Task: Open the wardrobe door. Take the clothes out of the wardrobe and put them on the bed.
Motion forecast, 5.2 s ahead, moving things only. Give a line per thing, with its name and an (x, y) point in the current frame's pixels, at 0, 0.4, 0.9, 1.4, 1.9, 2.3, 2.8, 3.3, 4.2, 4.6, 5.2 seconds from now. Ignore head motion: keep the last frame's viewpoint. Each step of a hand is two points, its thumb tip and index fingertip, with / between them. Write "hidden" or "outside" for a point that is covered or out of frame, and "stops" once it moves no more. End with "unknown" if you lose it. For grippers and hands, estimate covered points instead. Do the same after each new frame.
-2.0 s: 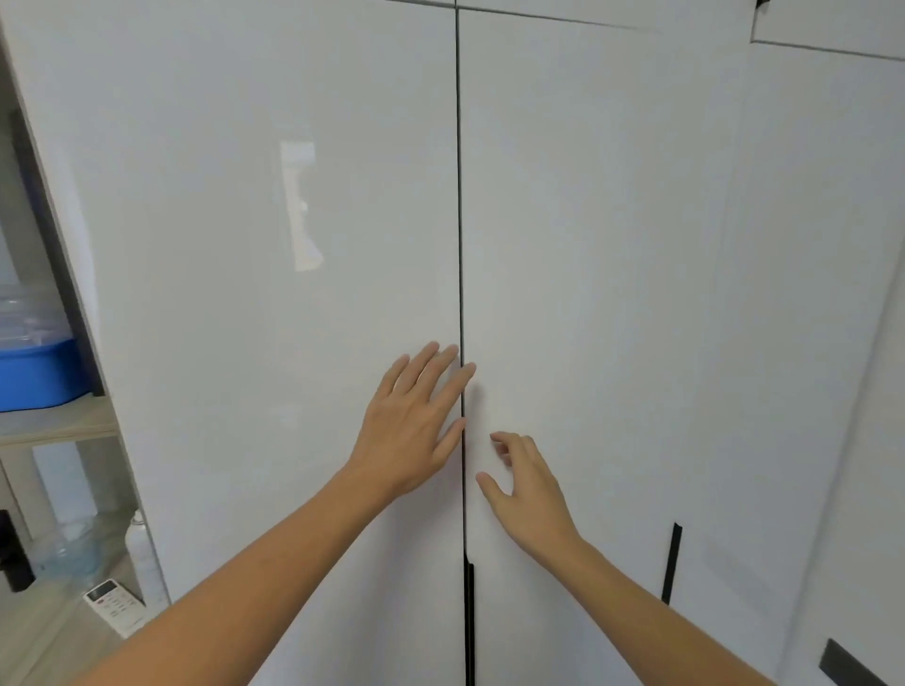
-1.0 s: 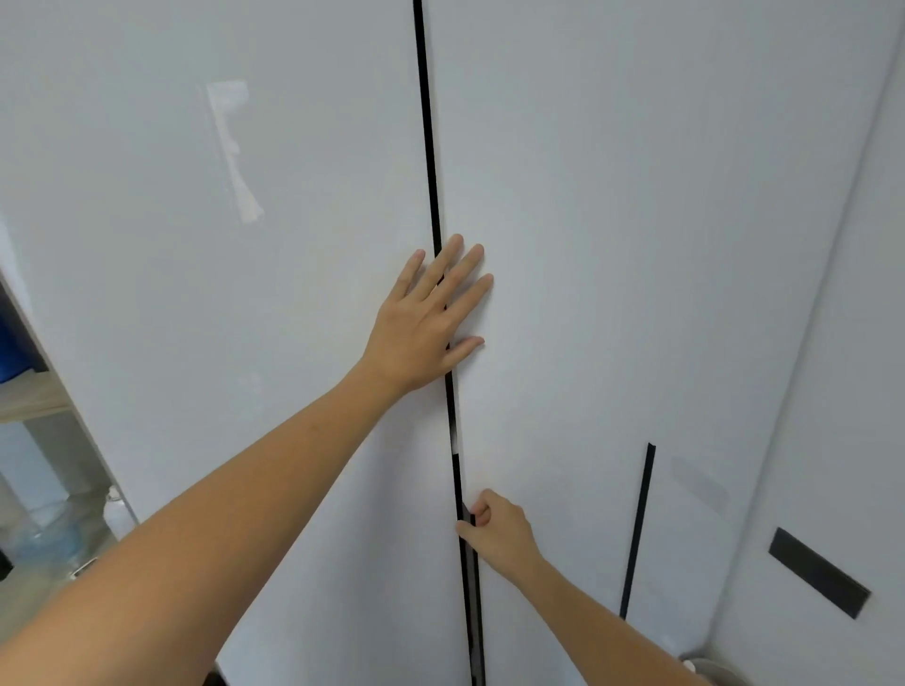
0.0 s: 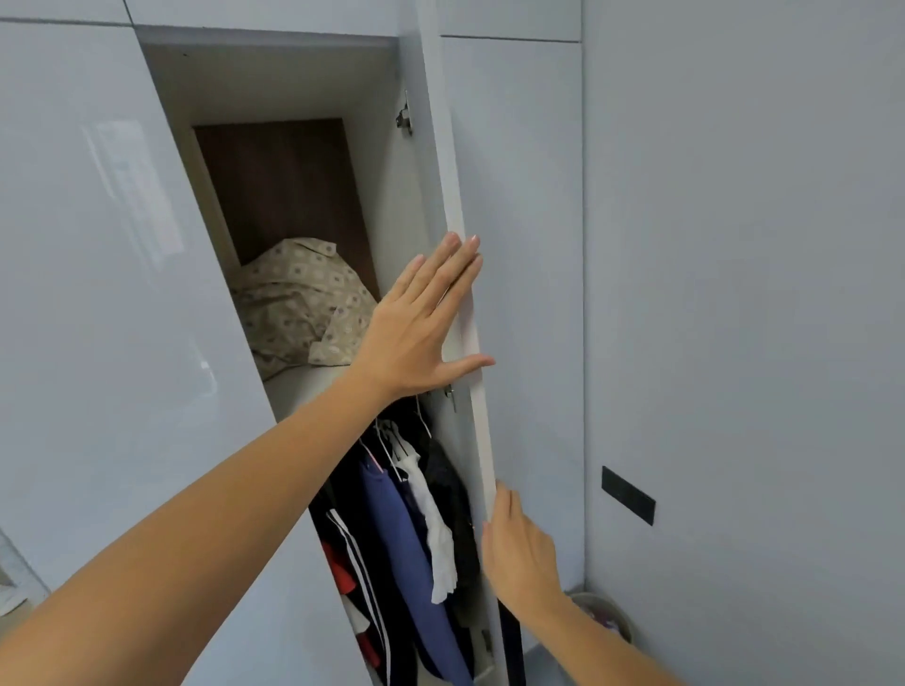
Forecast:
white right-hinged wardrobe door: (464, 354) (501, 361) (472, 305) stops
white left-hinged wardrobe door: (134, 382) (134, 382) (134, 382) (134, 382) (134, 382) (57, 337) (37, 384) outside outside outside outside
left hand: (494, 346)/(468, 252) (575, 339)/(568, 240) (528, 350)/(520, 276) (313, 367)/(310, 332) (236, 315)/(234, 277) (236, 307)/(225, 274) (197, 319)/(180, 297) (64, 371)/outside outside outside (1, 568)/outside
right hand: (487, 524)/(498, 489) (563, 490)/(568, 487) (536, 514)/(544, 482) (367, 485)/(370, 464) (232, 404)/(255, 367) (227, 382)/(242, 369) (196, 442)/(221, 446) (90, 534)/(111, 504) outside outside (114, 640)/(130, 569)

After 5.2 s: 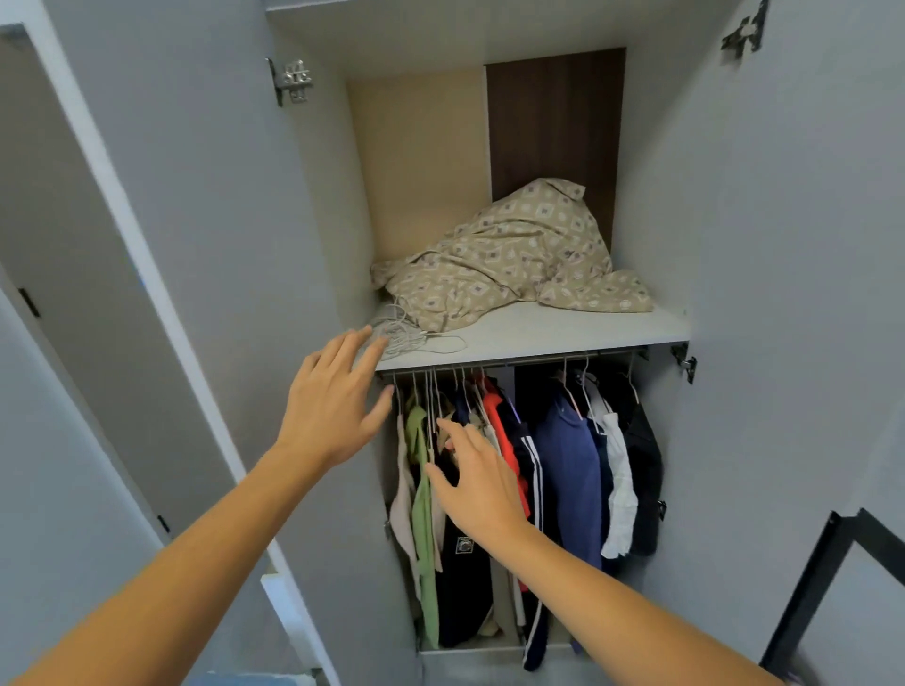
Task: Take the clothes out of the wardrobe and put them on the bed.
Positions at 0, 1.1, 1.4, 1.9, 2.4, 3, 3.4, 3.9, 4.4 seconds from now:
black striped pants on purple hanger: (530, 488) (530, 488) (530, 488) (530, 488) (537, 477) (540, 481) (521, 505) (495, 558) outside
blue pants on pink hanger: (570, 481) (570, 481) (570, 481) (570, 481) (572, 461) (586, 469) (581, 487) (564, 536) (524, 649)
left hand: (389, 385)/(380, 340) (501, 430)/(492, 419) (521, 423)/(507, 414) (530, 423)/(513, 414) (526, 411)/(523, 419) (524, 406)/(526, 420) (510, 422)/(515, 435) (478, 485)/(488, 495) (403, 612)/(410, 650)
right hand: (429, 460)/(440, 417) (548, 431)/(555, 415) (562, 419)/(572, 405) (568, 423)/(576, 412) (566, 405)/(568, 413) (571, 408)/(582, 424) (562, 426)/(563, 436) (528, 475)/(540, 487) (457, 574)/(482, 585)

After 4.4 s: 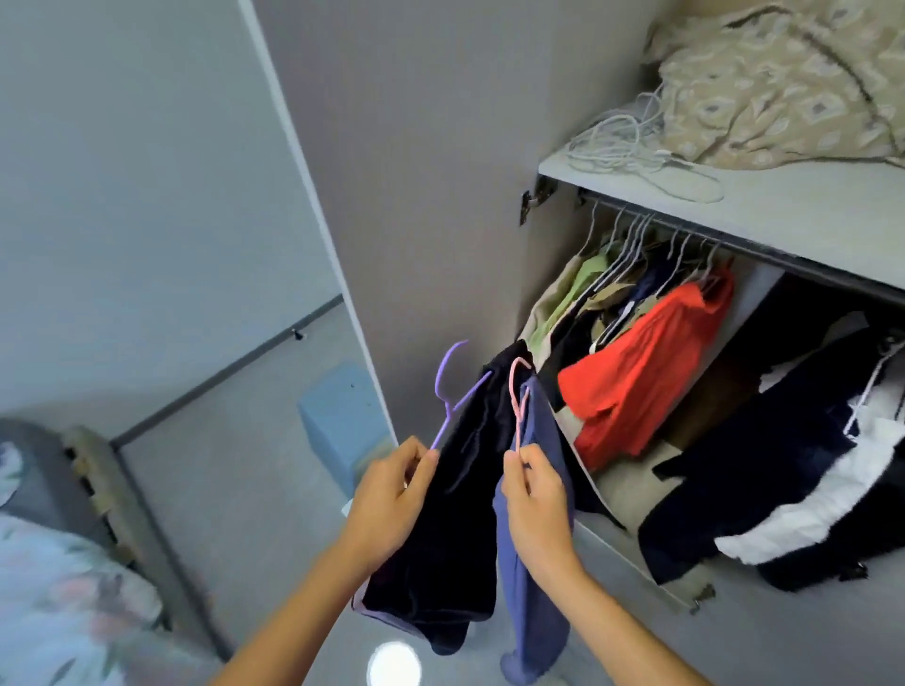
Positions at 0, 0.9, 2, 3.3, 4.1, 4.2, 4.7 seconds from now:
black striped pants on purple hanger: (441, 523) outside outside outside outside stops
blue pants on pink hanger: (530, 566) outside outside outside outside stops
left hand: (433, 448)/(420, 481) outside outside outside outside outside outside
right hand: (510, 455)/(526, 486) (103, 616)/(127, 642) outside outside outside outside outside

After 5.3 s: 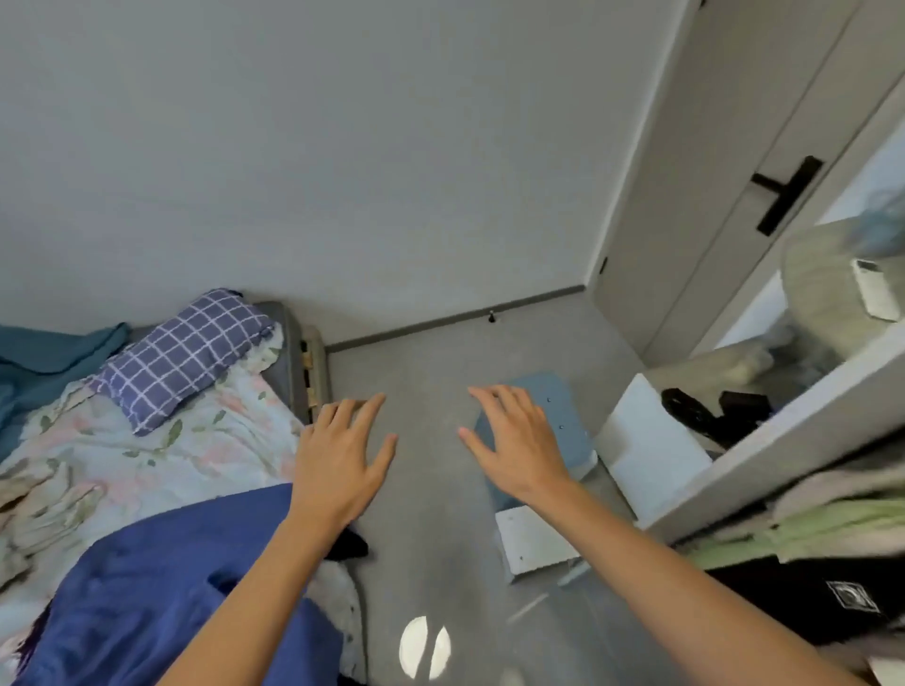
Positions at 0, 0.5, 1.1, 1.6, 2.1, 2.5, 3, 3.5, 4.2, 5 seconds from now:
left hand: (395, 435)/(379, 402) (558, 452)/(557, 414) outside outside outside outside outside outside outside outside
right hand: (463, 425)/(473, 392) (627, 487)/(654, 456) outside outside outside outside outside outside outside outside

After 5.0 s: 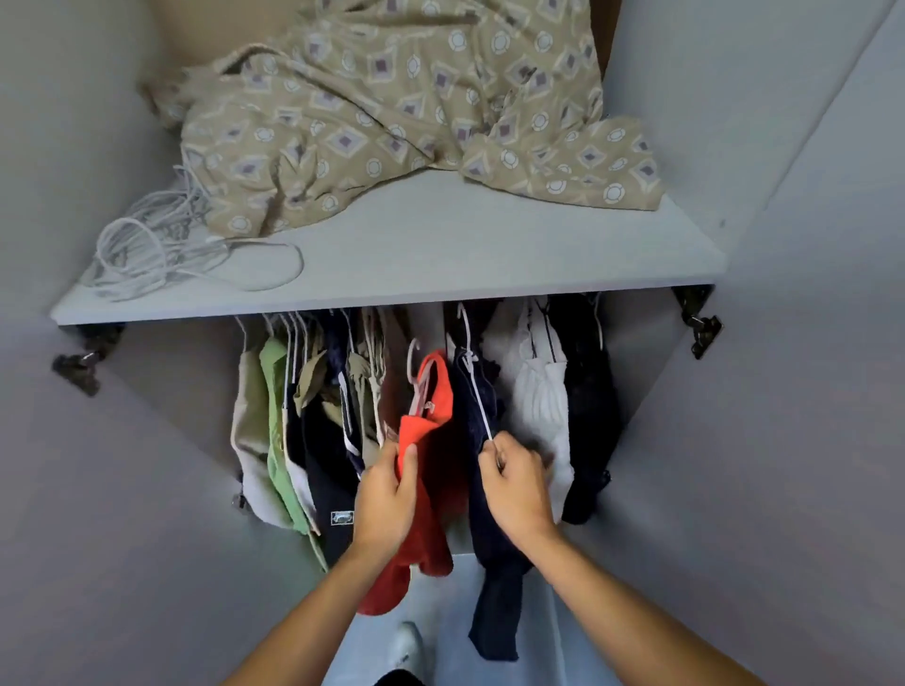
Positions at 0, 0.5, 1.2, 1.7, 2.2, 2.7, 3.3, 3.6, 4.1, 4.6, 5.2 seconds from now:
red shirt on hanger: (420, 495) outside outside outside hidden hidden hidden hidden hidden hidden hidden
navy striped shorts on white hanger: (492, 509) (429, 644) outside outside outside hidden hidden hidden hidden outside hidden
left hand: (411, 445)/(406, 475) (285, 667)/outside outside outside unknown
right hand: (490, 447)/(503, 471) (385, 631)/(383, 662) outside outside unknown

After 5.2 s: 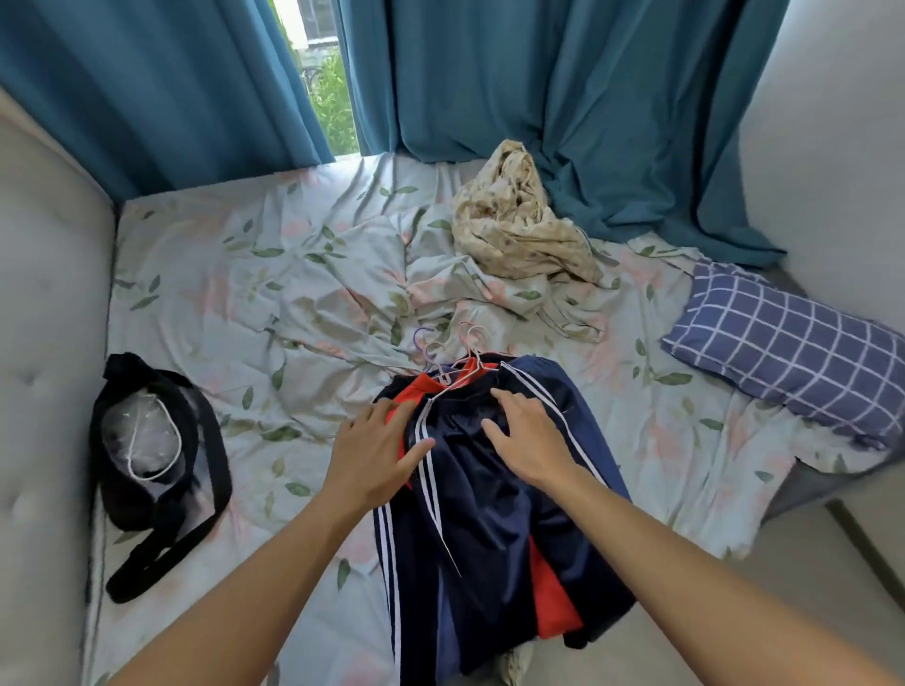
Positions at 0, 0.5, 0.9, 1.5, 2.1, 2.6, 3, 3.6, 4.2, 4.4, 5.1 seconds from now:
left hand: (430, 437)/(411, 403) outside/(553, 618) unknown
right hand: (485, 420)/(496, 389) outside unknown

